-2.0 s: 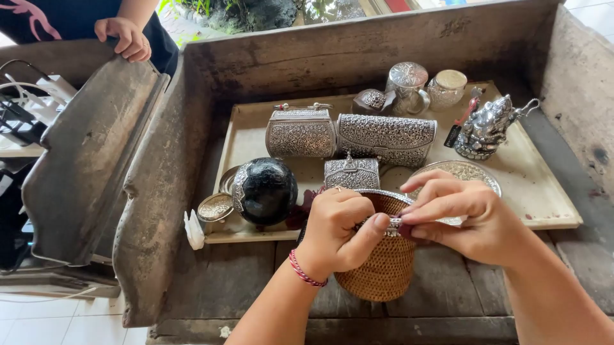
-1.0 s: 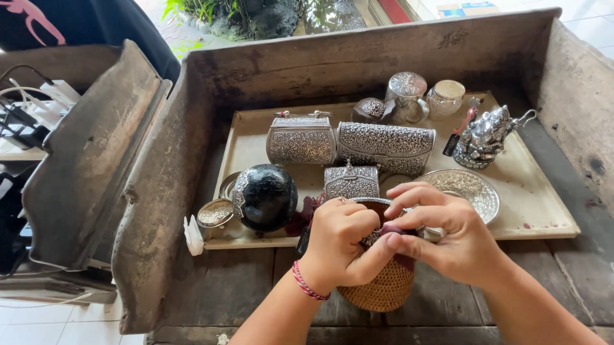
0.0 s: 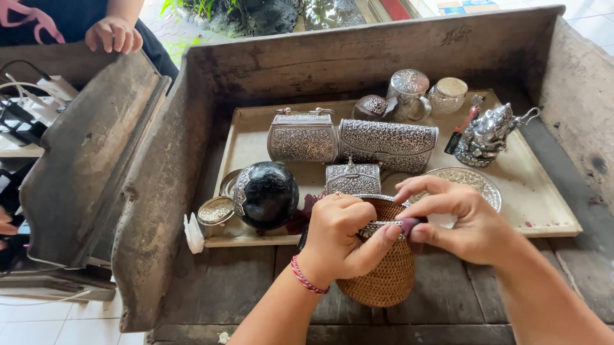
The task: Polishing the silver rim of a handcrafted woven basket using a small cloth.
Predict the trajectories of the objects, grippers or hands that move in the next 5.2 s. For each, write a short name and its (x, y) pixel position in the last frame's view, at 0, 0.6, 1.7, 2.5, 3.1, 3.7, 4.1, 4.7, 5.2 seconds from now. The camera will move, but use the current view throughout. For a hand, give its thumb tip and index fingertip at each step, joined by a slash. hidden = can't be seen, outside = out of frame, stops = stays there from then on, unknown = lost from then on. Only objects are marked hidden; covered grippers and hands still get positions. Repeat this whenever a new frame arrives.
right hand: (412, 234)/(401, 225) (408, 236)/(397, 225) (397, 238)/(386, 228) (408, 238)/(395, 228) (423, 231)/(406, 218) (413, 235)/(403, 223) (418, 235)/(408, 224) (417, 237)/(405, 223) (419, 232)/(409, 217)

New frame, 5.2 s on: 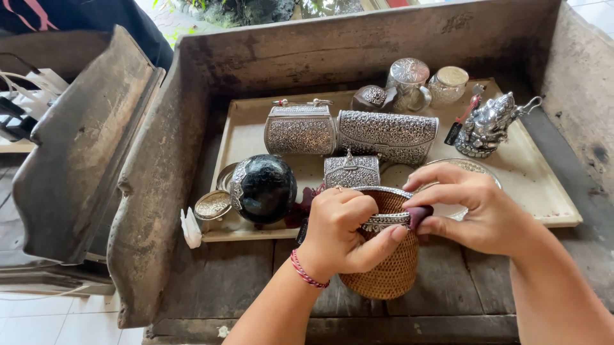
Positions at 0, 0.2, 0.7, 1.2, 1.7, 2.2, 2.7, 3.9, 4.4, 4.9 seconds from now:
small maroon polishing cloth: (418, 217) (396, 227) (396, 227) (396, 226) (393, 222) (388, 224) (396, 239) (386, 234) (395, 231) (395, 233)
left hand: (401, 227)/(354, 231) (406, 236)/(364, 234) (404, 237)/(364, 235) (404, 236)/(362, 235) (408, 239)/(365, 232) (396, 225)/(364, 234) (411, 242)/(361, 241) (415, 249)/(371, 240) (409, 243)/(365, 238) (411, 246)/(366, 241)
right hand: (420, 226)/(410, 212) (399, 240)/(386, 220) (397, 241)/(386, 222) (396, 240)/(388, 222) (399, 240)/(387, 220) (408, 238)/(395, 215) (409, 246)/(399, 231) (400, 232)/(396, 225) (401, 235)/(393, 220) (413, 236)/(391, 222)

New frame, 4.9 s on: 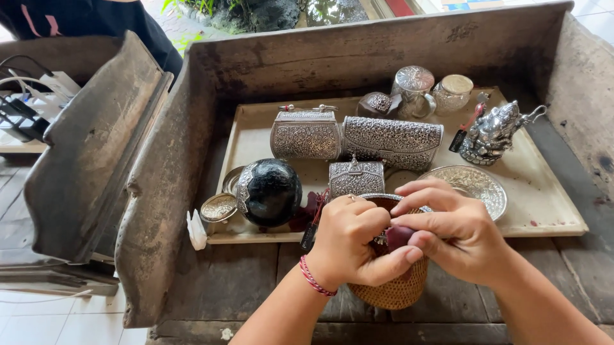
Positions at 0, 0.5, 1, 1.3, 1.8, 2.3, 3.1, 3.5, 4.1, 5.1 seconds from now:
woven basket with silver rim: (387, 256) (384, 251) (388, 251) (388, 252) (387, 251) (387, 252) (386, 252) (384, 251) (386, 249) (387, 241)
small maroon polishing cloth: (399, 237) (418, 234) (428, 221) (430, 218) (458, 213) (424, 211) (399, 231) (419, 224) (403, 209) (399, 215)
left hand: (416, 249)/(370, 243) (409, 244)/(364, 234) (411, 240)/(359, 236) (410, 246)/(369, 235) (410, 240)/(360, 236) (408, 242)/(359, 235) (404, 225)/(359, 234) (399, 226)/(356, 234) (394, 216)/(349, 226) (387, 221)/(356, 231)
right hand: (418, 239)/(395, 226) (399, 248)/(396, 225) (405, 232)/(400, 216) (405, 248)/(399, 210) (419, 219)/(429, 217) (422, 226)/(396, 204) (402, 237)/(393, 214) (424, 224)/(416, 209) (409, 228)/(412, 215) (393, 230)/(397, 212)

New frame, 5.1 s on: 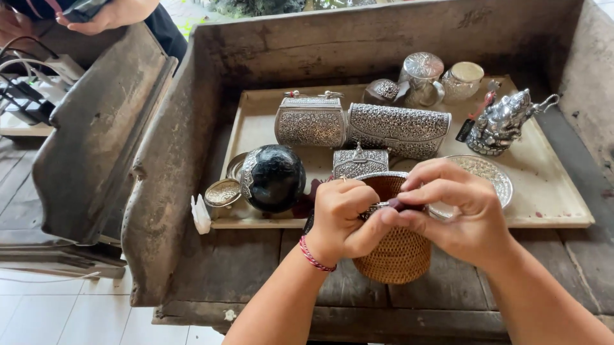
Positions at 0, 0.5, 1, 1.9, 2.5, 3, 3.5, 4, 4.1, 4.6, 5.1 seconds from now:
woven basket with silver rim: (390, 231) (394, 240) (394, 233) (396, 239) stops
small maroon polishing cloth: (403, 205) (407, 219) (408, 207) (426, 204) (429, 209) (417, 199) (426, 205) (419, 203) (405, 213) (401, 214) (394, 207)
left hand: (391, 211)/(360, 220) (396, 223)/(363, 225) (390, 217)/(354, 216) (402, 224)/(360, 221) (403, 219)/(363, 227) (395, 212)/(359, 222) (411, 225)/(365, 225) (409, 222)/(359, 223) (417, 226)/(372, 224) (418, 227)/(370, 224) (412, 222)/(372, 223)
right hand: (397, 220)/(402, 203) (383, 229)/(394, 220) (405, 224)/(409, 198) (429, 214)/(424, 196) (427, 219)/(426, 201) (420, 215)/(420, 201) (426, 213)/(422, 195) (421, 208)/(420, 195) (409, 219)/(403, 206) (408, 224)/(403, 205) (406, 225)/(407, 207)

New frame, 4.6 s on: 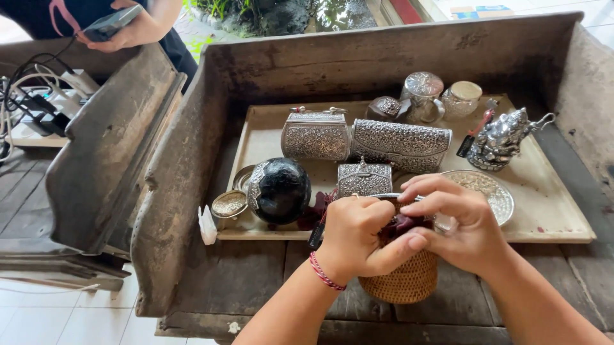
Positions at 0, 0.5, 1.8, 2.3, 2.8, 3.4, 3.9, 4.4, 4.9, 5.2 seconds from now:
small maroon polishing cloth: (403, 225) (397, 218) (411, 214) (416, 208) (413, 216) (414, 211) (441, 224) (401, 219) (415, 209) (421, 221)
left hand: (421, 237)/(373, 234) (414, 232)/(375, 234) (392, 219)/(362, 230) (396, 225)/(362, 232) (403, 229)/(365, 232) (413, 232)/(370, 234) (408, 229)/(369, 231) (394, 224)/(372, 224) (395, 220)/(357, 224) (398, 235)/(367, 229)
right hand: (410, 234)/(405, 216) (409, 236)/(410, 218) (420, 225)/(413, 204) (422, 224)/(424, 218) (410, 235)/(426, 234) (411, 217)/(429, 226) (403, 234)/(410, 229) (400, 216)/(376, 196) (411, 225)/(398, 201) (400, 231)/(393, 199)

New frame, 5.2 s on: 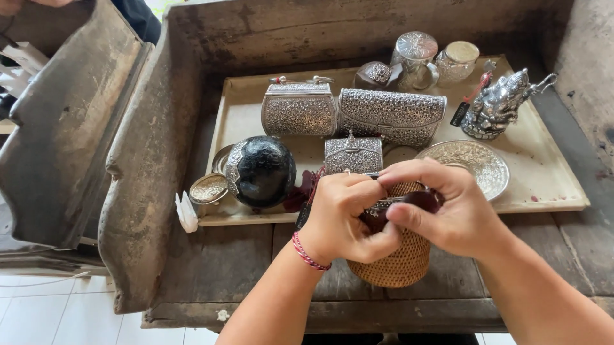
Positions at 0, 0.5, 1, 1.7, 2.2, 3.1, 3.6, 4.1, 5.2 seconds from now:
small maroon polishing cloth: (414, 203) (419, 196) (418, 200) (417, 206) (417, 209) (426, 196) (415, 204) (424, 207) (411, 204)
left hand: (389, 220)/(356, 216) (396, 225)/(354, 211) (397, 226)/(350, 215) (402, 231)/(353, 220) (404, 231)/(358, 221) (388, 231)/(346, 212) (391, 234)/(347, 214) (398, 236)/(350, 218) (390, 218)/(344, 210)
right hand: (392, 215)/(384, 179) (388, 211)/(394, 189) (405, 206)/(404, 190) (383, 221)/(391, 205) (384, 221)/(388, 205) (406, 208)/(403, 186) (408, 208)/(404, 195) (421, 210)/(418, 198) (401, 205)/(395, 189)

